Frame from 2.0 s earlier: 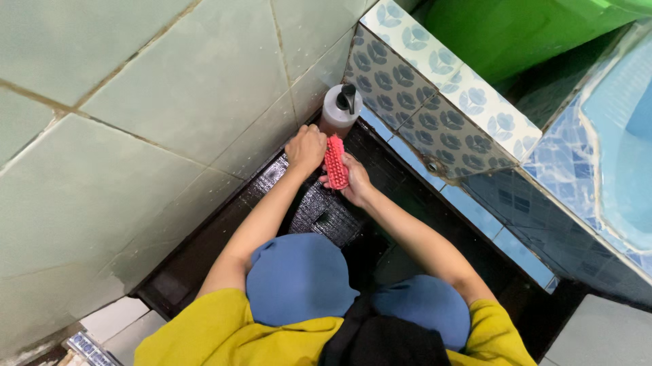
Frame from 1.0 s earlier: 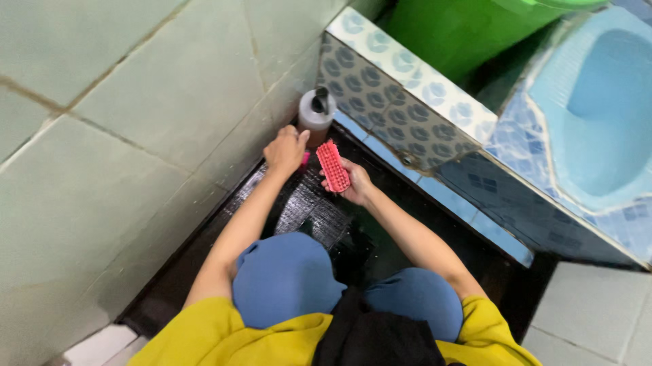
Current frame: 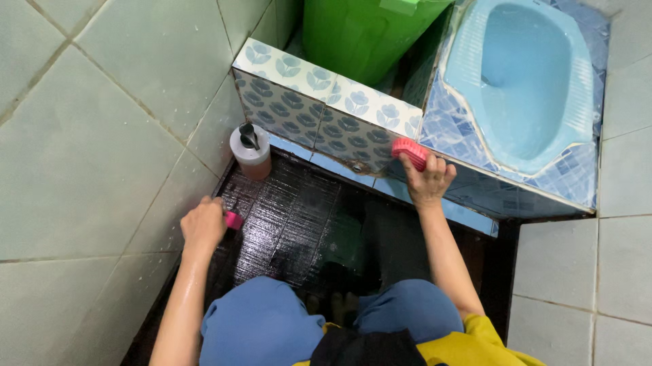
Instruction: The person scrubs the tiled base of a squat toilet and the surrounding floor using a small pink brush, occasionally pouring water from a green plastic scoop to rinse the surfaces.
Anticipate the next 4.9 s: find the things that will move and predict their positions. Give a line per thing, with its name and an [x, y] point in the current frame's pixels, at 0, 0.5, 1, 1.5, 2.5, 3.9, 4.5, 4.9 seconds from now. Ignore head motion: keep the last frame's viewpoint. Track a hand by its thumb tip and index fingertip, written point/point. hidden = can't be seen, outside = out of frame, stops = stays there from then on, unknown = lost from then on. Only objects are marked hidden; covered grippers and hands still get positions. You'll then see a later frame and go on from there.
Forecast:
pink scrub brush: [411, 154] [403, 155] [402, 157] [387, 150] [323, 116] [241, 77] [242, 95] [263, 127]
translucent bottle with black pump: [252, 151] [252, 151] [254, 162] [271, 209] [266, 224] [131, 332] [71, 354] [71, 354]
left hand: [218, 211]/[219, 208] [246, 175]/[225, 153] [241, 151]/[244, 140] [258, 212]/[264, 197] [265, 225]/[265, 215] [131, 327]/[125, 312] [225, 166]/[226, 163] [237, 171]/[237, 167]
right hand: [404, 160]/[396, 150] [402, 159]/[391, 148] [399, 161]/[391, 154] [377, 153]/[372, 151] [330, 132]/[310, 117] [252, 99]/[224, 82] [254, 112]/[228, 95] [278, 144]/[260, 132]

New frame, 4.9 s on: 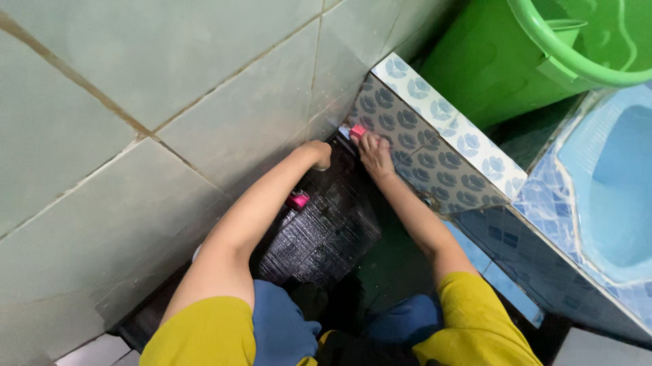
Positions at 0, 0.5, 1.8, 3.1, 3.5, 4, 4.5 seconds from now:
pink scrub brush: [361, 133] [372, 147] [375, 93] [409, 77] [522, 182] [436, 93] [434, 109]
left hand: [321, 161]/[321, 158] [320, 157]/[319, 155] [334, 147]/[335, 112] [359, 126]/[368, 80] [370, 128]/[389, 89] [365, 126]/[388, 87] [367, 122]/[380, 81]
right hand: [367, 153]/[355, 136] [378, 161]/[363, 144] [377, 110]/[366, 86] [400, 94]/[411, 68] [505, 190]/[528, 174] [427, 108]/[436, 85] [425, 127]/[432, 101]

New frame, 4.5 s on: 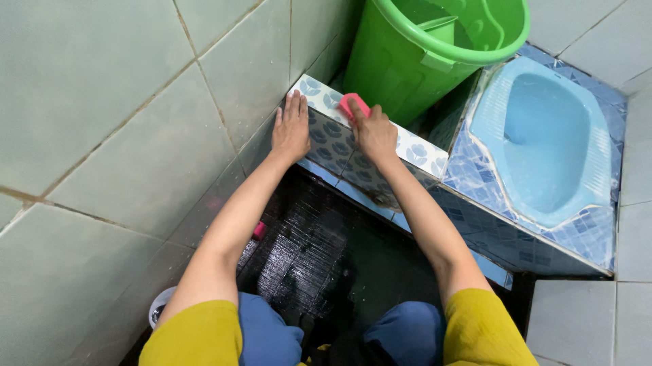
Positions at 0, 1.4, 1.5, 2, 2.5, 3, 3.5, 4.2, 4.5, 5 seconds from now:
pink scrub brush: [354, 108] [470, 126] [468, 136] [483, 143] [474, 197] [467, 202] [341, 135] [294, 141] [291, 116] [329, 172]
left hand: [302, 135]/[301, 96] [367, 154]/[388, 129] [365, 156]/[388, 131] [366, 155]/[388, 130] [332, 148]/[350, 115] [293, 157]/[298, 124] [274, 164]/[277, 152] [269, 165]/[272, 157] [268, 165]/[272, 160] [271, 170]/[273, 165]
right hand: [352, 125]/[349, 102] [460, 133]/[469, 119] [461, 145]/[469, 129] [474, 154]/[483, 136] [454, 202]/[481, 188] [452, 206]/[473, 201] [354, 151]/[332, 136] [305, 155]/[290, 142] [299, 129]/[282, 113] [330, 186]/[329, 165]

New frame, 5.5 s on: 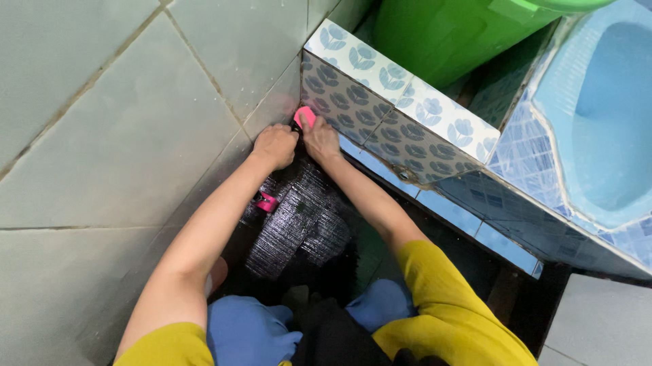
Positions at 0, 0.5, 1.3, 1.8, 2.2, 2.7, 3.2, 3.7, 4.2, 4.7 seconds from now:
pink scrub brush: [306, 118] [358, 158] [376, 176] [424, 204] [519, 265] [529, 269] [536, 272] [466, 221] [525, 131] [539, 110]
left hand: [288, 148]/[291, 142] [294, 149]/[295, 141] [344, 175]/[348, 165] [396, 181]/[407, 177] [438, 184]/[467, 178] [453, 179]/[487, 171] [452, 179]/[490, 170] [434, 164]/[466, 145] [471, 174]/[477, 129] [496, 173]/[494, 127]
right hand: [312, 132]/[304, 113] [353, 173]/[357, 152] [369, 191]/[377, 171] [409, 212]/[431, 199] [505, 260]/[532, 262] [512, 263]/[537, 264] [518, 267]/[546, 267] [449, 230]/[472, 211] [511, 138]/[528, 124] [524, 122]/[543, 101]

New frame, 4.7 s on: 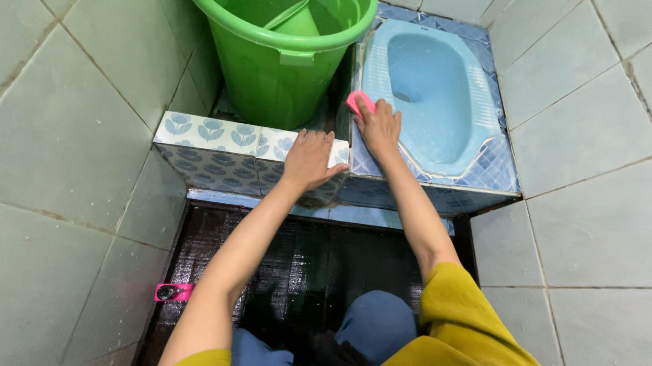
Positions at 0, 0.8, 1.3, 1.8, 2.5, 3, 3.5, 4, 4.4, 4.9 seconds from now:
pink scrub brush: [361, 104] [397, 138] [365, 111] [389, 161] [447, 183] [448, 185] [454, 193] [473, 207] [466, 212] [469, 208]
left hand: [348, 166]/[330, 132] [352, 167]/[330, 131] [353, 175]/[331, 131] [357, 179]/[335, 134] [401, 190]/[399, 152] [400, 189]/[411, 153] stops
right hand: [357, 117]/[359, 97] [393, 152]/[395, 131] [361, 121]/[364, 100] [379, 173]/[390, 153] [442, 189]/[457, 172] [430, 189]/[456, 176] [440, 193]/[470, 193] [473, 202]/[481, 217] [475, 206]/[484, 221] [478, 199]/[490, 214]

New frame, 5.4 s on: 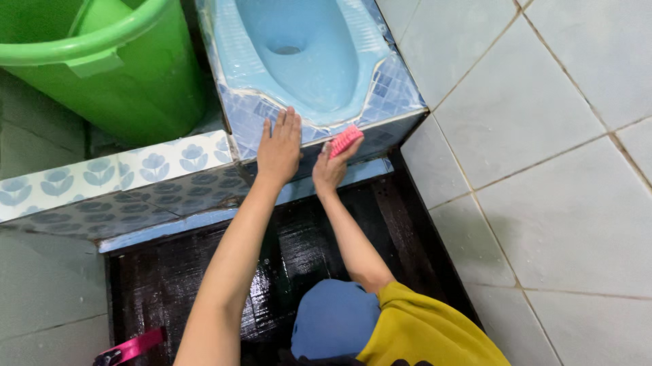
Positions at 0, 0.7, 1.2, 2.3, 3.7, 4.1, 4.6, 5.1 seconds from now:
pink scrub brush: [344, 140] [364, 139] [290, 157] [316, 142] [240, 57] [277, 83] [267, 123] [249, 144]
left hand: [300, 154]/[295, 115] [279, 151]/[283, 124] [206, 187]/[194, 135] [216, 185]/[194, 132] [220, 185]/[192, 130] [218, 184]/[191, 132] [217, 183]/[191, 138] [208, 188]/[177, 139]
right hand: [336, 140]/[371, 136] [350, 142]/[379, 140] [271, 166]/[303, 152] [303, 149]/[327, 130] [240, 73]/[235, 47] [275, 92]/[272, 66] [263, 138]/[259, 111] [244, 154]/[242, 127]

